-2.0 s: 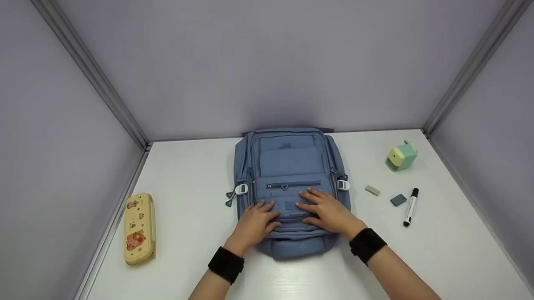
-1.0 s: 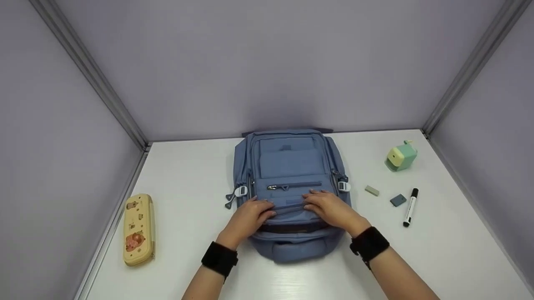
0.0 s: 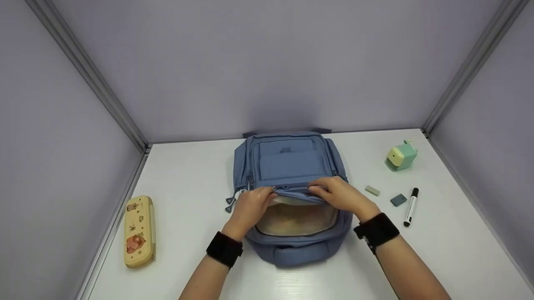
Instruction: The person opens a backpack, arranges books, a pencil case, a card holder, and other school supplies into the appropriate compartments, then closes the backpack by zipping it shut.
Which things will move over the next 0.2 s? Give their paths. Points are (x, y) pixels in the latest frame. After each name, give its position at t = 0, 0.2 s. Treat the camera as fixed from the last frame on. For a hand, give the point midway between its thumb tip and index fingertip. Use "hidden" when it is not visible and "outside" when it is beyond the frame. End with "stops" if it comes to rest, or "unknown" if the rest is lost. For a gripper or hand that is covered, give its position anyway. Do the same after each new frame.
right hand: (310, 186) (322, 170)

